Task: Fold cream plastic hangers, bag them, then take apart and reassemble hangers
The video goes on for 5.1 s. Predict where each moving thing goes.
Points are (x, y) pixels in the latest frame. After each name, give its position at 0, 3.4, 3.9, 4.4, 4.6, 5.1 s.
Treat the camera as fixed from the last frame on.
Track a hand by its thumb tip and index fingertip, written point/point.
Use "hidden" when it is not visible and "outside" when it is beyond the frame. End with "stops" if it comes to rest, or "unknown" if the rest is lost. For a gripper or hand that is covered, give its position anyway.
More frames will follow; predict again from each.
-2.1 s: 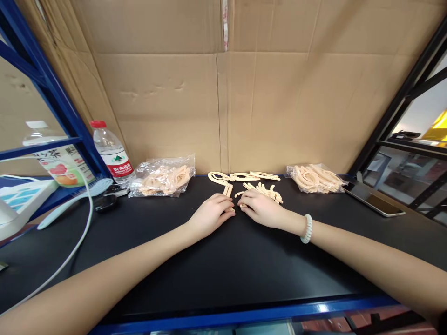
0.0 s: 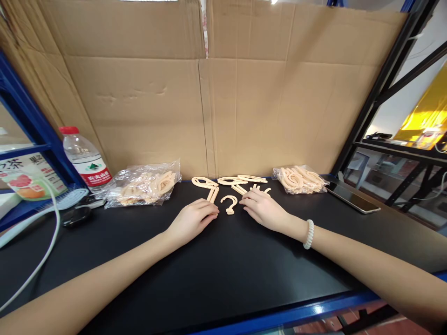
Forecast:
cream folding plastic hanger: (204, 182) (209, 212) (207, 218) (208, 217) (208, 219) (219, 224)
left hand: (216, 215)/(220, 214) (200, 194)/(193, 194) (202, 199)/(196, 197) (208, 198)/(197, 197) (210, 200)/(197, 200) (212, 210)/(209, 191)

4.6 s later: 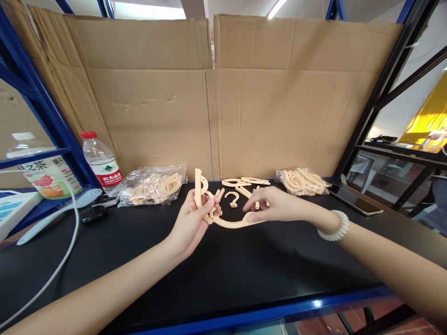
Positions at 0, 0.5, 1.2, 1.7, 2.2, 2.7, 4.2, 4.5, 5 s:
cream folding plastic hanger: (217, 216) (226, 222) (234, 223) (233, 226) (229, 224) (232, 220) (229, 223) (224, 217) (223, 220)
cream hanger end piece: hidden (262, 181) (264, 203) (267, 223) (269, 217) (283, 181) hidden hidden hidden
curved cream hanger arm: hidden hidden hidden hidden hidden hidden (250, 206) (247, 207) (259, 201)
left hand: (218, 199)/(206, 199) (219, 208)/(217, 191) (235, 228)/(235, 226) (238, 234)/(240, 236) (231, 230)/(235, 239) (235, 229)/(230, 230) (224, 205)/(224, 208) (217, 200)/(218, 207) (229, 209)/(227, 214)
right hand: (248, 220)/(248, 213) (253, 194)/(259, 199) (241, 218)/(250, 226) (240, 228)/(255, 244) (240, 220)/(250, 250) (270, 191)/(275, 193) (246, 206)/(251, 203) (251, 208)/(247, 197) (248, 217)/(247, 228)

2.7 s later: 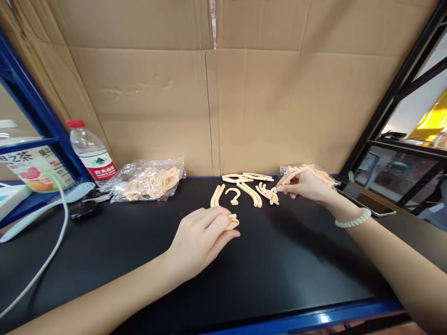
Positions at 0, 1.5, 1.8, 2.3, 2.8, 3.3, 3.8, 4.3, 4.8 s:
cream folding plastic hanger: (232, 221) (229, 224) (224, 217) (222, 220) (221, 222) (216, 224) (218, 222) (219, 221) (222, 217)
cream hanger end piece: (289, 178) hidden hidden hidden (277, 192) stops
curved cream hanger arm: hidden (253, 206) (250, 208) (263, 202) (257, 200) (260, 202) (249, 203) (248, 193) (246, 193)
left hand: (235, 231)/(229, 233) (223, 204)/(224, 206) (216, 199)/(217, 206) (229, 209)/(226, 214) (226, 207)/(225, 215) (223, 207)/(221, 214) (224, 208)/(221, 213) (223, 207)/(222, 213) (229, 214)/(227, 207)
right hand: (274, 189)/(279, 191) (248, 205)/(254, 202) (253, 208)/(249, 195) (249, 218)/(248, 229) (249, 221)/(248, 236) (251, 218)/(252, 229) (255, 206)/(249, 217) (251, 205)/(246, 206) (240, 213)/(234, 209)

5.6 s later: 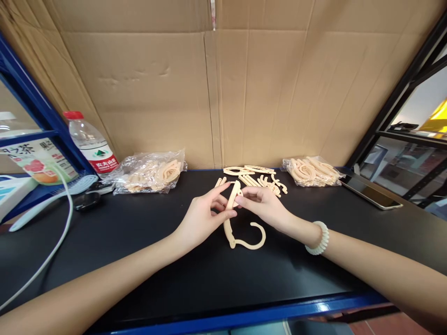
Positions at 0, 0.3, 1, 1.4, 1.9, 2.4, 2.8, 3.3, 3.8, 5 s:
cream folding plastic hanger: (232, 214) (227, 212) (213, 243) (207, 238) (207, 229) (219, 217) (219, 214) (231, 214) (211, 215) (206, 182)
cream hanger end piece: (235, 193) (258, 205) (254, 232) (258, 220) (275, 175) (274, 177) (272, 179) (272, 179) (272, 179) hidden
cream hanger hook: (254, 238) (238, 239) (218, 259) (210, 242) (214, 224) (229, 208) (241, 201) (246, 213) (239, 225) (254, 196)
left hand: (235, 212)/(232, 186) (227, 208)/(233, 195) (214, 222)/(223, 220) (219, 204)/(219, 214) (217, 194)/(217, 205) (215, 188)/(207, 199) (215, 189)/(207, 199) (223, 207)/(227, 190) (235, 224)/(228, 230) (204, 198)/(212, 204)
right hand: (235, 198)/(237, 205) (244, 190)/(243, 198) (231, 213)/(236, 227) (242, 202)/(241, 213) (279, 176)/(272, 178) (261, 198)/(248, 189) (242, 230)/(234, 218) (242, 219)/(247, 219) (237, 229)/(248, 229) (255, 199)/(249, 198)

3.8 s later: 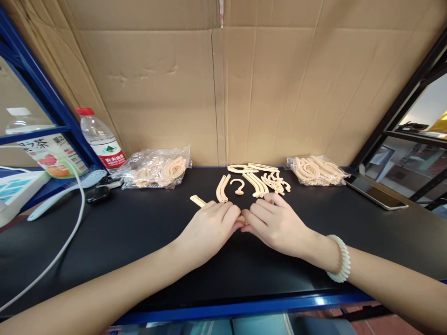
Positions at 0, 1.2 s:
cream folding plastic hanger: (217, 210) (211, 178)
cream hanger hook: (244, 220) (259, 193)
left hand: (240, 219)/(233, 225) (210, 194)/(217, 199)
right hand: (242, 224)/(252, 224) (259, 196)/(254, 195)

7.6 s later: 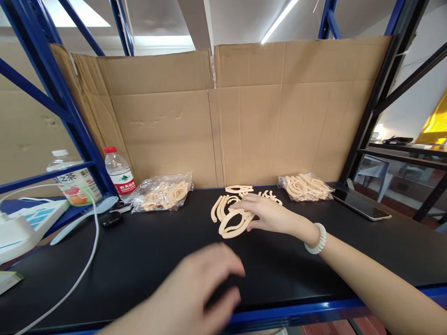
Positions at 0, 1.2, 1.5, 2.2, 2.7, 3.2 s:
cream folding plastic hanger: (236, 222) (225, 216) (223, 216) (224, 219) (224, 223) (222, 222)
right hand: (246, 228)/(230, 209) (254, 215)/(259, 216) (273, 195)/(277, 183) (252, 226)/(255, 229) (247, 232)/(252, 236) (245, 232)/(249, 237)

